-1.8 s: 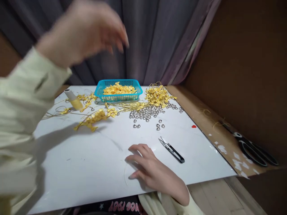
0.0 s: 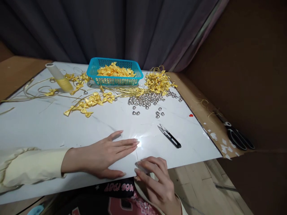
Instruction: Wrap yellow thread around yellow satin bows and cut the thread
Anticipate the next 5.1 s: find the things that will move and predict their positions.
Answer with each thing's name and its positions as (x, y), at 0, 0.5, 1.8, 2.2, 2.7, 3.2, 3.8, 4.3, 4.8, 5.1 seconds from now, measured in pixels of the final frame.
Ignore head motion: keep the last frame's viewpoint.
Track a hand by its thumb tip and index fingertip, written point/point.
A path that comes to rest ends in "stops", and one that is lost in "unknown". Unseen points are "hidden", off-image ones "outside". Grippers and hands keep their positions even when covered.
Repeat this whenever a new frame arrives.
short piece of yellow thread: (137, 159) hidden hidden (163, 150) (164, 148) (178, 143) (148, 126) (145, 125) (156, 116) (164, 111)
left hand: (123, 174)/(141, 149) (143, 163)/(156, 142) (169, 158)/(155, 159) (164, 160)/(154, 161) (165, 160)/(154, 160) (165, 158)/(154, 158) (157, 170)/(146, 162) stops
right hand: (146, 175)/(136, 171) (161, 145)/(157, 147) (181, 137)/(179, 129) (167, 150)/(161, 148) (170, 152)/(162, 151) (185, 151)/(177, 146) (155, 127)/(149, 131) (146, 128)/(146, 123) (157, 115)/(160, 117) (165, 107)/(170, 111)

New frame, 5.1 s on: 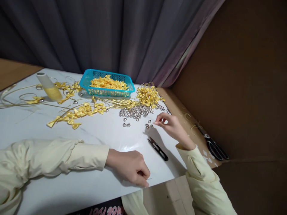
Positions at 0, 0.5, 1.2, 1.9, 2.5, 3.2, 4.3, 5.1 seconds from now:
yellow thread spool on a translucent cone: hidden hidden hidden outside outside (88, 117) (119, 85) (118, 83)
short piece of yellow thread: (152, 124) (188, 113) hidden hidden hidden hidden hidden hidden
left hand: (147, 185)/(136, 178) (153, 168)/(143, 169) (160, 113)/(147, 115) (86, 166)/(78, 169) (64, 132)/(47, 142) (99, 129)/(100, 128) (113, 99)/(121, 85) (112, 92)/(124, 85)
right hand: (154, 120)/(158, 123) (189, 104)/(192, 109) unknown

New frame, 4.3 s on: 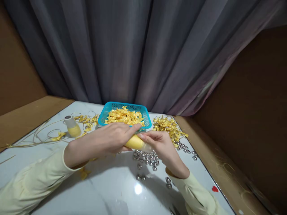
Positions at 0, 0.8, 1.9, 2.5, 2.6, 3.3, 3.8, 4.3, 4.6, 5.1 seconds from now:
yellow thread spool on a translucent cone: (137, 143) (136, 144) (135, 146) (136, 147) (137, 147) (137, 155) (136, 150) (135, 142) (134, 140) (134, 152)
left hand: (127, 145)/(138, 130) (128, 136)/(141, 129) (127, 148)/(126, 144) (130, 151)/(127, 143) (130, 152)/(129, 143) (125, 142)/(133, 143) (127, 148)/(131, 138) (130, 149)/(130, 133) (131, 146)/(127, 132) (132, 155)/(136, 133)
right hand: (137, 136)/(135, 139) (135, 141)/(141, 137) (140, 149)/(137, 148) (155, 135)/(154, 137) (148, 162)/(142, 136) (151, 142)/(150, 145) (161, 138)/(165, 144) (157, 131)/(162, 137) (156, 131)/(160, 137) (132, 153)/(132, 144)

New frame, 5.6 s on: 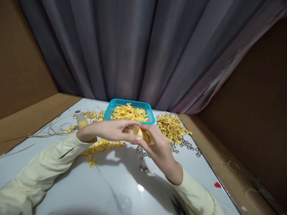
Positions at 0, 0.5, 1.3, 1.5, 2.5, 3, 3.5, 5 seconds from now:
yellow thread spool on a translucent cone: (142, 135) (139, 149) (136, 161) (137, 162) (138, 169) (138, 164) (141, 149) (148, 129)
left hand: (141, 141)/(144, 133) (144, 128)/(136, 139) (144, 133)/(132, 143) (144, 133)/(132, 143) (151, 134)/(133, 144) (148, 133)/(135, 142) (146, 131)/(137, 139) (142, 118)/(136, 127)
right hand: (135, 138)/(137, 129) (140, 139)/(145, 136) (140, 145)/(144, 143) (141, 143)/(145, 144) (144, 144)/(146, 146) (154, 134)/(156, 137) (138, 150)/(147, 146) (215, 115)/(202, 120)

